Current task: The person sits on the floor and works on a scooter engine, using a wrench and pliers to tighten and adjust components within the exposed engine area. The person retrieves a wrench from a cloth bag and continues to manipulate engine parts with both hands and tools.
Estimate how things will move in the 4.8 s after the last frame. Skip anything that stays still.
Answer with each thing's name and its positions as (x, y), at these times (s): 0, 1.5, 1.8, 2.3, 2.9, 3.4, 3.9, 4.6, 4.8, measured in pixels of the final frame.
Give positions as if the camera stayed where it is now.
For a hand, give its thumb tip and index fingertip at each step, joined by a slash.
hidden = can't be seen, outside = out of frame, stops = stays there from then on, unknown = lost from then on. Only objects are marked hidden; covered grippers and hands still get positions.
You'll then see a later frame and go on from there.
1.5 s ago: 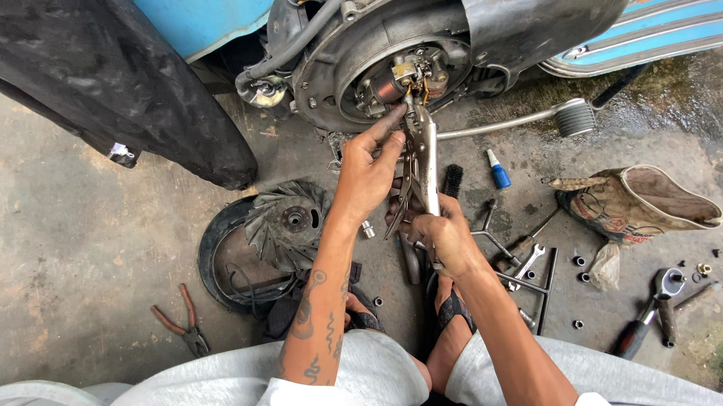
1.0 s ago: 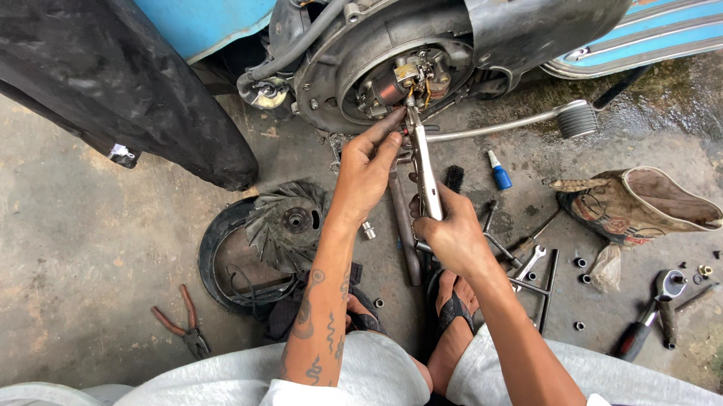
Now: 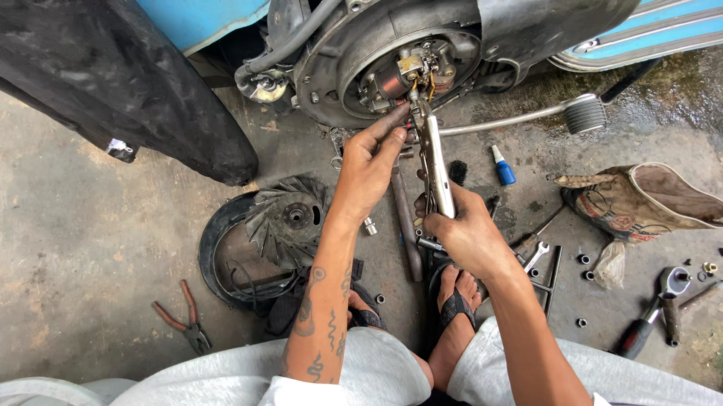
right hand: (430, 231)/(422, 221) (414, 236)/(403, 204) (421, 232)/(415, 215) (427, 225)/(425, 210) (423, 232)/(418, 213) (408, 227)/(408, 217) (404, 232)/(401, 216) (408, 227)/(402, 205) (406, 228)/(404, 208)

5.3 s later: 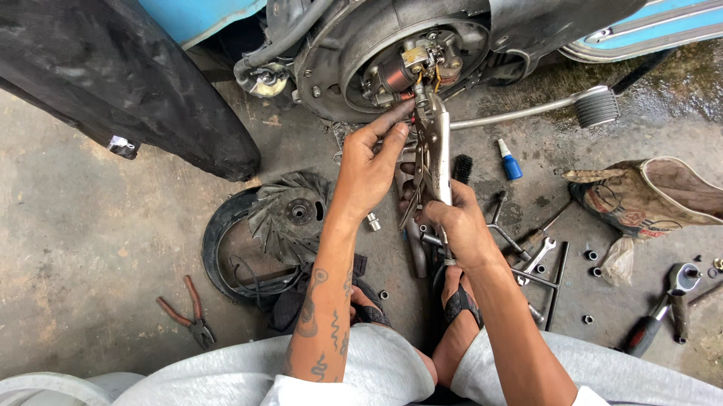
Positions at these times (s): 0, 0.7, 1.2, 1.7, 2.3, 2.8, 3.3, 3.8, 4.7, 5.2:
silver locking pliers: (434, 157) (431, 159) (431, 159) (411, 198) (432, 213) (450, 206) stops
beige cloth tool bag: (647, 198) (647, 198) (647, 198) (647, 198) (647, 198) (647, 198) outside outside outside (711, 245)
red and black handled cutting pliers: hidden hidden hidden hidden hidden hidden hidden hidden (631, 262) (674, 252)
left hand: (405, 130)/(416, 106) (405, 132)/(414, 107) (404, 136)/(413, 111) (372, 181)/(379, 166) (432, 245)/(437, 236) (435, 246)/(438, 236) (571, 236)/(596, 211) (601, 246)/(610, 246) (602, 263)/(613, 235) (620, 231)/(615, 226)
right hand: (404, 227)/(408, 213) (403, 228)/(409, 213) (411, 224)/(416, 210) (426, 246)/(409, 195) (444, 236)/(449, 208) (537, 264)/(536, 272) (645, 212)/(671, 210) (631, 283)/(629, 279) (649, 276)/(656, 287) (703, 243)/(718, 281)

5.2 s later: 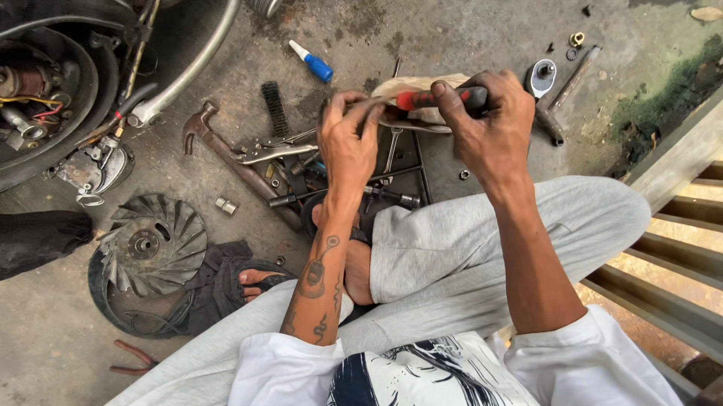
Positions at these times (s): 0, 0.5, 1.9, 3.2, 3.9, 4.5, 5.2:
beige cloth tool bag: (420, 101) (422, 109) (425, 108) (422, 121) (392, 148) stops
red and black handled cutting pliers: (443, 100) (443, 80) (467, 80) stops
small clear plastic packet: hidden (340, 52) (337, 85) stops
silver double ring wrench: hidden hidden hidden hidden (394, 135) (375, 149) (390, 124)
left hand: (381, 111)/(380, 105) (320, 83)/(326, 90) (388, 131)/(397, 110) (375, 139)/(392, 133) (371, 115)/(377, 97) (333, 105)/(342, 109) (354, 117)/(362, 103)
right hand: (439, 88)/(469, 122) (530, 61)/(498, 82) (417, 107)/(411, 80) (415, 117)/(407, 95) (384, 123)/(374, 117) (383, 135)/(371, 156) (396, 146)/(405, 157)

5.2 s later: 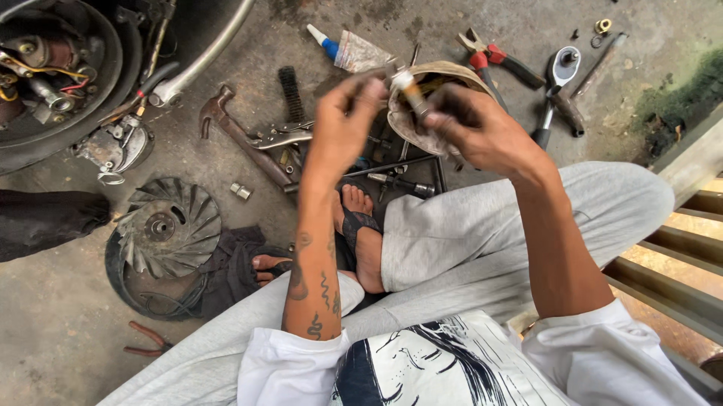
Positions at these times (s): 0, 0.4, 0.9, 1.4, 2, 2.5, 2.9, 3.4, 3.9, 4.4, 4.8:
beige cloth tool bag: (438, 104) (454, 98) (450, 101) (448, 106) (446, 104) (439, 110) (442, 111) (446, 108) (435, 130) stops
silver double ring wrench: (416, 99) (463, 97) hidden hidden hidden hidden hidden hidden hidden hidden hidden
silver open-end wrench: hidden hidden hidden hidden hidden hidden hidden hidden (446, 103) (433, 106) (418, 108)
left hand: (380, 91)/(387, 78) (406, 116)/(405, 102) (408, 114)/(404, 102) (406, 110)/(403, 99) (402, 110)/(403, 93) (403, 130)/(407, 112) (404, 137)/(410, 121) (400, 120)/(407, 105) (415, 125)/(427, 122) (420, 156)/(429, 144) (410, 160)/(414, 143)
right hand: (422, 122)/(430, 135) (466, 109)/(465, 103) (438, 124)/(437, 122) (445, 103)/(437, 90) (441, 104)/(445, 100) (427, 103)/(430, 102) (445, 130)/(450, 122) (431, 144)/(436, 120) (453, 100)/(440, 90) (456, 104)/(422, 80) (431, 109)/(407, 86)

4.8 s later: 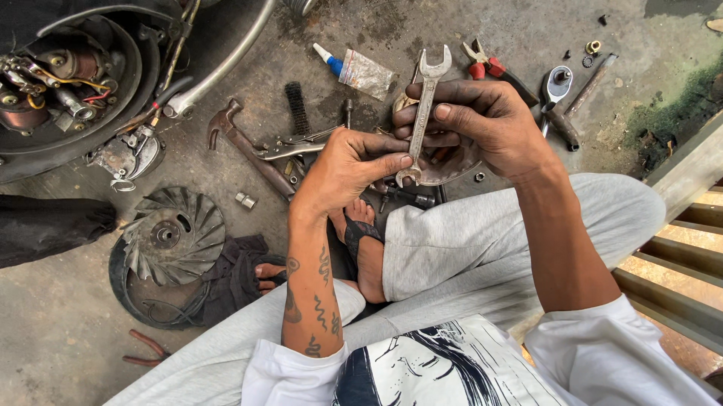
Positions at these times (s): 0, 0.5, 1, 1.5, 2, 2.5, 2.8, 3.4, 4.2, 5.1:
silver open-end wrench: (421, 116) (268, 83) (119, 78) (120, 80) (101, 86) (95, 85) (101, 88) (109, 87) (138, 119) (119, 121)
left hand: (414, 165)/(417, 150) (282, 135)/(292, 139) (88, 145)/(60, 132) (71, 137)/(64, 123) (76, 135)/(68, 120) (70, 133)/(66, 119) (70, 135)/(59, 121) (70, 134)/(62, 119) (71, 152)/(63, 134) (58, 148)/(53, 131)
right hand: (433, 117)/(411, 96) (280, 103)/(302, 114) (141, 78)/(127, 71) (154, 76)/(129, 72) (137, 77)/(129, 75) (144, 74)/(120, 76) (139, 74)/(127, 77) (153, 77)/(142, 92) (153, 133)/(146, 140) (134, 140)/(124, 135)

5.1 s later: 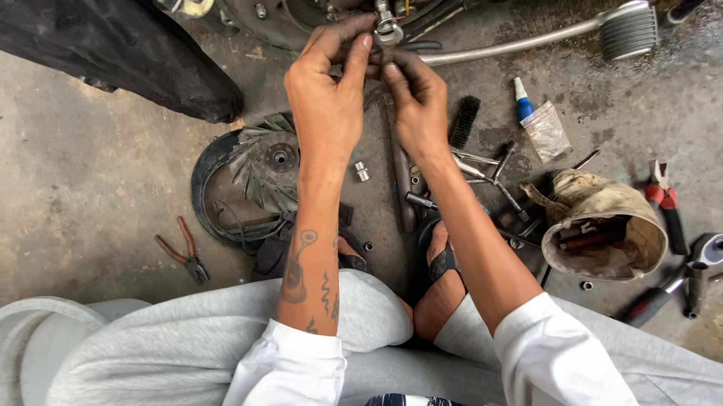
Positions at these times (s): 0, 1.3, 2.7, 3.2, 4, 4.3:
silver open-end wrench: (389, 47) (408, 31) (422, 27) (463, 121) (424, 82) (390, 50)
left hand: (366, 43)/(375, 26) (383, 35)/(384, 17) (378, 38)/(381, 26) (386, 18)/(386, 44) (397, 25)/(387, 52) (371, 41)/(376, 12)
right hand: (387, 71)/(378, 61) (431, 54)/(411, 42) (481, 44)/(469, 33) (470, 135)/(466, 144) (421, 103)/(414, 102) (386, 70)/(378, 62)

